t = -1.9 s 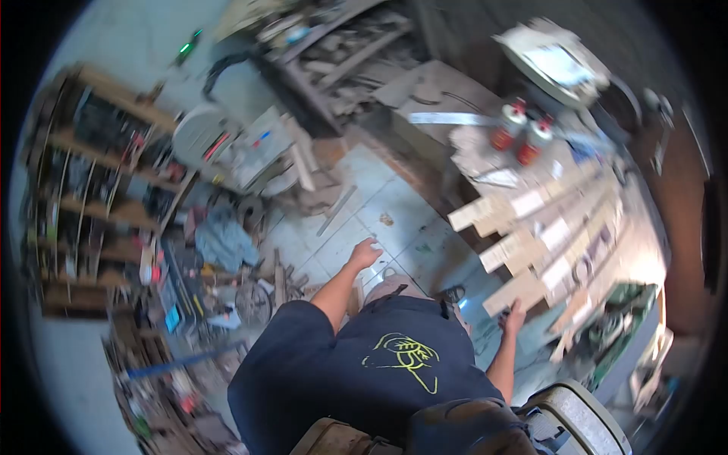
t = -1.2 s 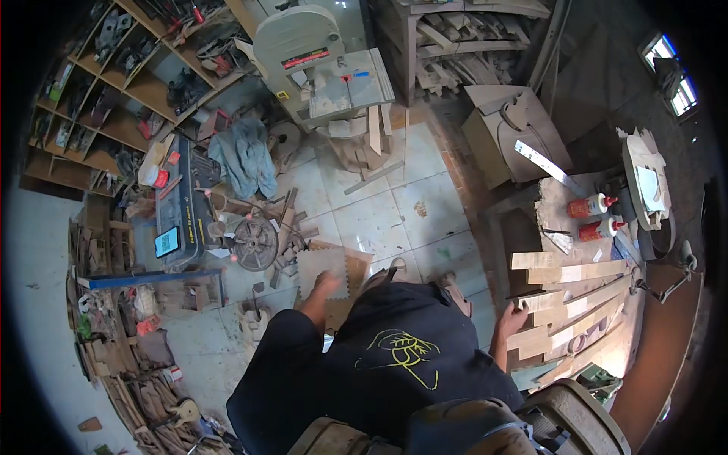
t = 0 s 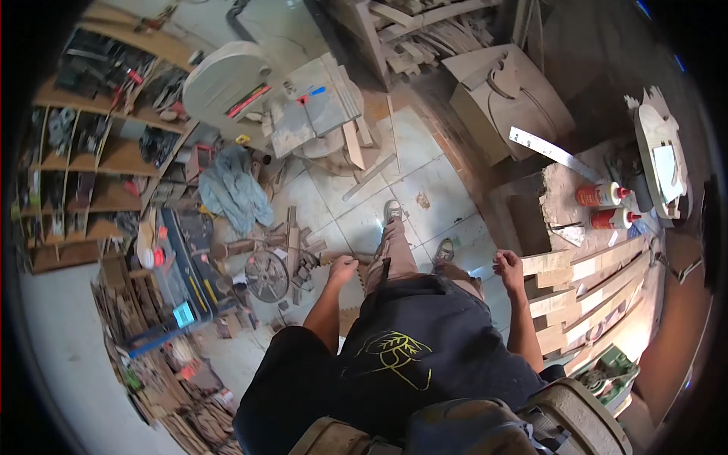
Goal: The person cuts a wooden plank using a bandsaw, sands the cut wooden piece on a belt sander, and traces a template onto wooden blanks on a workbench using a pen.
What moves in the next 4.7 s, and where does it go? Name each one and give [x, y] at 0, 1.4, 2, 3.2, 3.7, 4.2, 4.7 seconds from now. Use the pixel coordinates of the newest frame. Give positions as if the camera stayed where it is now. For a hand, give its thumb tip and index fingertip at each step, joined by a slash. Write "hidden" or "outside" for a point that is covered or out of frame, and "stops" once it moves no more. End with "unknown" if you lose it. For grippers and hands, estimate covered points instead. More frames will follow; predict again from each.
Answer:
long wooden plank with a knot: [353, 143] [349, 108] [381, 133] [503, 124] [420, 98] [404, 110] [400, 134]
left hand: [357, 262]/[352, 260] [356, 150]/[355, 153] [377, 185]/[375, 191] [449, 177]/[463, 193] [436, 98]/[466, 109] [383, 75]/[413, 70] [355, 84]/[382, 81]
right hand: [498, 254]/[496, 254] [435, 326]/[433, 331] [457, 300]/[455, 306] [479, 176]/[484, 159] [454, 196]/[475, 168] [441, 199]/[458, 171] [442, 209]/[457, 184]

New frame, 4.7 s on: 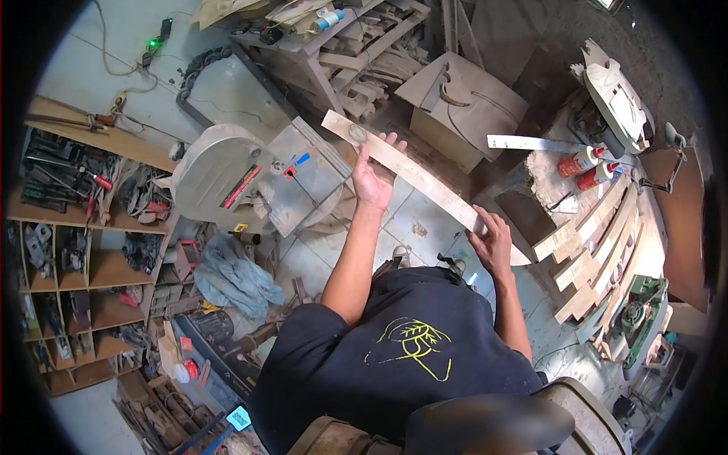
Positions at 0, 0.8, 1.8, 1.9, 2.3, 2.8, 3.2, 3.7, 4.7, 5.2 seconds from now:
long wooden plank with a knot: [427, 184] [438, 198] [441, 216] [448, 220] [494, 265] [553, 302] [590, 333] [587, 352] [565, 342] [561, 341]
left hand: [361, 145]/[382, 134] [372, 156]/[392, 143] [363, 162]/[380, 148] [370, 161]/[388, 148] [463, 173]/[475, 174] [537, 237]/[531, 237] [536, 258]/[526, 256] [535, 254]/[526, 255] [512, 263]/[507, 258] [511, 275]/[505, 270]
right hand: [471, 236]/[477, 208] [481, 248]/[489, 224] [481, 266]/[488, 245] [483, 270]/[490, 249] [494, 304]/[509, 285] [540, 328]/[548, 321] [578, 351]/[578, 349] [575, 365]/[573, 365] [559, 358]/[559, 355] [555, 355]/[556, 350]

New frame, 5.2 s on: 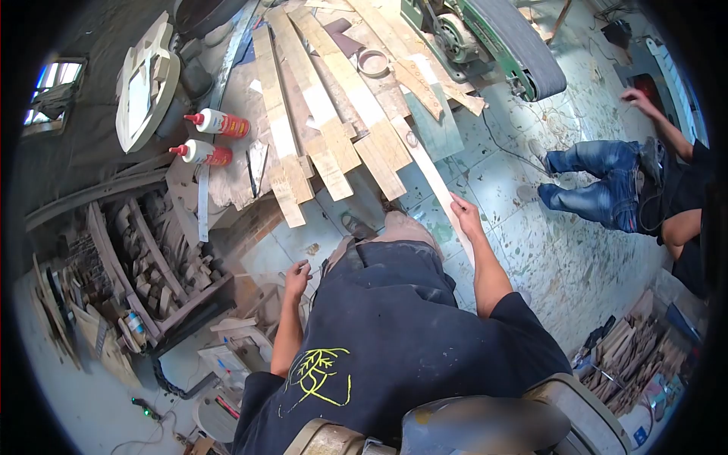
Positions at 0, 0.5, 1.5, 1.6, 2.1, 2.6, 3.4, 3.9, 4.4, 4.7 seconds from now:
long wooden plank with a knot: [438, 184] [436, 187] [436, 188] [436, 188] [436, 189] [437, 190] [432, 198] [429, 192] [410, 192] [395, 205]
left hand: [309, 264]/[308, 261] [313, 265]/[311, 262] [311, 264]/[309, 261] [311, 264]/[309, 261] [312, 265]/[309, 261] [314, 264]/[311, 262] [319, 235]/[319, 229] [316, 238]/[318, 233] [315, 227]/[318, 220] [309, 203]/[308, 188]
right hand: [450, 204]/[450, 194] [446, 205]/[446, 194] [446, 205]/[445, 194] [446, 205]/[445, 194] [447, 207]/[446, 195] [448, 206]/[446, 195] [442, 213]/[429, 227] [434, 209]/[420, 232] [425, 209]/[413, 228] [414, 209]/[407, 231]

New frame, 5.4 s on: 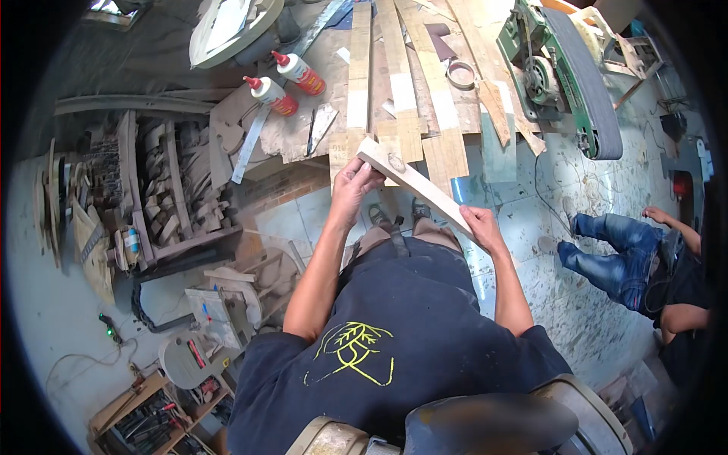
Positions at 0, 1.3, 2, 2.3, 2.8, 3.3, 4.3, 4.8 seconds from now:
long wooden plank with a knot: [432, 195] [316, 247] [303, 267] [283, 276] [241, 298] [202, 287] [176, 277] [170, 281]
left hand: [369, 163]/[377, 152] [258, 251]/[256, 238] [247, 262]/[247, 252] [242, 287]/[244, 281] [237, 335]/[241, 328] [219, 328]/[216, 327] [204, 299]/[205, 303] [204, 299]/[207, 300]
right hand: [461, 209]/[459, 217] [341, 245]/[349, 237] [319, 266]/[329, 260] [298, 287]/[283, 265] [245, 304]/[233, 295] [209, 291]/[204, 274] [178, 269]/[180, 265] [173, 275]/[177, 269]

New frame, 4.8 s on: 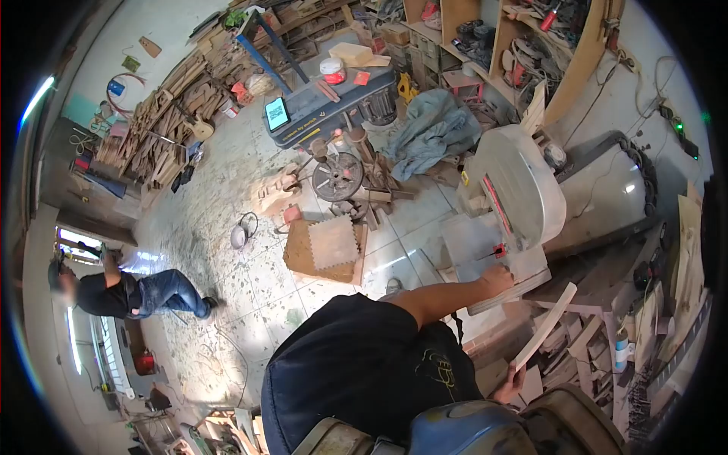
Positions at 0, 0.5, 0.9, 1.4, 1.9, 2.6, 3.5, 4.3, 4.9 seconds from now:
long wooden plank with a knot: [538, 338] [516, 353] [459, 364] [463, 343] [493, 323] [499, 321] [497, 317] [499, 312] [499, 307]
left hand: [504, 286]/[502, 282] [390, 192]/[391, 185] [306, 86]/[304, 85] [306, 88]/[303, 78] [394, 180]/[401, 169] [465, 201]/[463, 179] [465, 196]/[467, 185] [489, 244]/[489, 238] [492, 241]/[489, 236]
right hand: [515, 364]/[520, 357] [488, 384]/[497, 378] [441, 382]/[455, 378] [452, 350]/[470, 348] [484, 335]/[501, 325] [492, 332]/[509, 320] [492, 330]/[503, 318] stops

